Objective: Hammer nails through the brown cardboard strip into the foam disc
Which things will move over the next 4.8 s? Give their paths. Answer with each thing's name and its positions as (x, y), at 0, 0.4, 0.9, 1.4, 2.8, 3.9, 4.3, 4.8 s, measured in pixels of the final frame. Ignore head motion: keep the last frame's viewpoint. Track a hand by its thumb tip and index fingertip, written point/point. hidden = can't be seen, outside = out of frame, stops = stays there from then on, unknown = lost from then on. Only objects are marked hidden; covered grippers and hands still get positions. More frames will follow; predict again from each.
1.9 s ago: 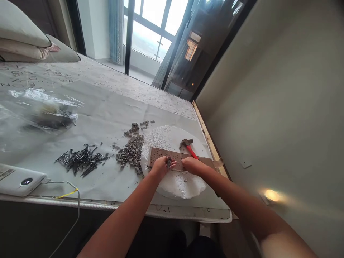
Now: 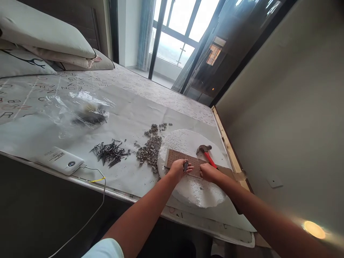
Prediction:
right hand: (199, 173)/(201, 173) (203, 173)/(201, 175) (202, 173)/(201, 173) (200, 172)/(200, 172) (205, 169)/(203, 168) (203, 170)/(203, 170) (205, 170)/(204, 170) (211, 168)/(205, 168)

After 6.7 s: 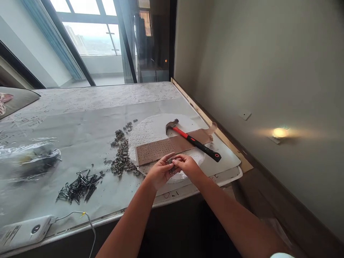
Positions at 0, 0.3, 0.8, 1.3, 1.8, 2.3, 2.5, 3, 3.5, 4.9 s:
small bunch of dark nails: (171, 163) (173, 171) (174, 167) stops
left hand: (174, 165)/(175, 154) (174, 167)/(176, 156) (173, 168)/(175, 158) (172, 166)/(174, 156) (168, 168)/(173, 156) (168, 165)/(172, 157) (168, 166)/(172, 157) (166, 164)/(172, 158) (164, 164)/(171, 159) (163, 160)/(172, 157)
right hand: (172, 161)/(172, 160) (173, 163)/(172, 162) (174, 164)/(170, 160) (172, 166)/(169, 158) (172, 169)/(171, 154) stops

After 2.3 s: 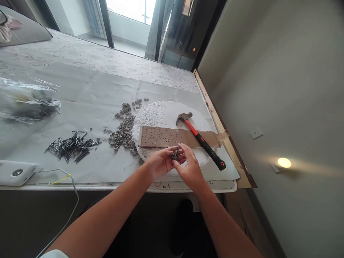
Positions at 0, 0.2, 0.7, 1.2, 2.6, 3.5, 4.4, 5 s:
small bunch of dark nails: (175, 156) (176, 156) (174, 156) (174, 157) (173, 156) hidden (124, 162) (124, 162)
left hand: (174, 154)/(182, 147) (174, 155)/(182, 148) (172, 152)/(181, 149) (170, 151)/(180, 149) (170, 147)/(181, 147) (123, 163)/(127, 160) (111, 164)/(113, 162) (123, 166)/(123, 165)
right hand: (175, 161)/(177, 144) (174, 161)/(177, 144) (176, 161)/(178, 145) (177, 161)/(178, 146) (176, 160)/(179, 144) (179, 161)/(179, 149) (187, 163)/(185, 151) (189, 162)/(187, 152)

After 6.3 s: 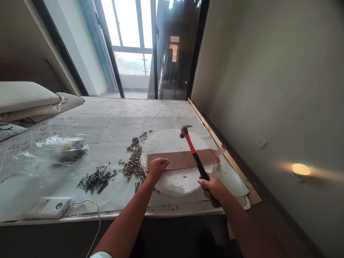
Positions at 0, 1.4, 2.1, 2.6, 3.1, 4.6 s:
red and black claw hammer: (197, 160) (199, 185) (191, 192) (193, 187) (189, 193) (189, 188)
left hand: (169, 162)/(169, 163) (170, 165)/(171, 168) stops
right hand: (199, 179)/(200, 180) (204, 223)/(206, 222) (199, 230)/(202, 226) (200, 227)/(202, 224) (201, 231)/(201, 226) (194, 224)/(197, 222)

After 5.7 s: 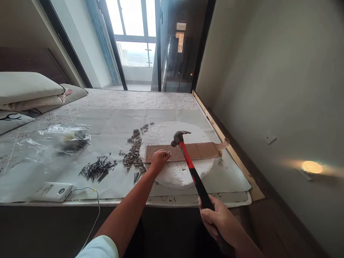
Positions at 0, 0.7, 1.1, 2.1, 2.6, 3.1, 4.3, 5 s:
red and black claw hammer: (196, 177) (194, 177) (191, 179) (188, 181) (188, 183) (191, 179) stops
left hand: (171, 155)/(171, 158) (170, 155)/(170, 159) (169, 156)/(170, 159) (169, 157)/(170, 161) (169, 158)/(170, 160) (168, 159)/(169, 161) (139, 174)/(135, 176) (136, 172)/(134, 173)
right hand: (199, 210)/(201, 208) (200, 213)/(202, 211) (198, 216)/(198, 213) (194, 223)/(196, 221) (197, 222)/(198, 218) (197, 221)/(198, 216) (194, 207)/(195, 203) (195, 205)/(196, 202)

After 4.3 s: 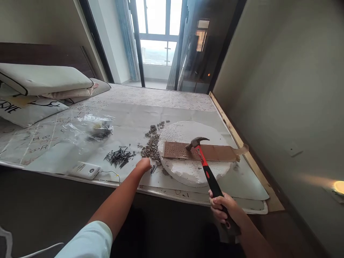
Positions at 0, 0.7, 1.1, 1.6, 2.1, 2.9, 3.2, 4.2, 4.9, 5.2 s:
red and black claw hammer: (209, 175) (210, 173) (210, 172) (216, 171) (219, 174) (210, 175) (209, 175) (217, 173) (215, 172) (210, 174)
dark metal nail: hidden hidden (165, 146) (187, 146) (188, 149) stops
left hand: (156, 164)/(153, 165) (153, 162)/(152, 162) (168, 150)/(166, 145) (191, 147)/(189, 150) (191, 149)/(190, 152) (189, 151)/(189, 154) stops
right hand: (212, 199)/(212, 197) (213, 198)/(212, 196) (213, 197)/(212, 193) (219, 199)/(218, 196) (226, 205)/(225, 202) (218, 211)/(218, 209) (218, 210)/(218, 208) (219, 211)/(220, 211) (216, 212)/(218, 212) (214, 214)/(216, 214)

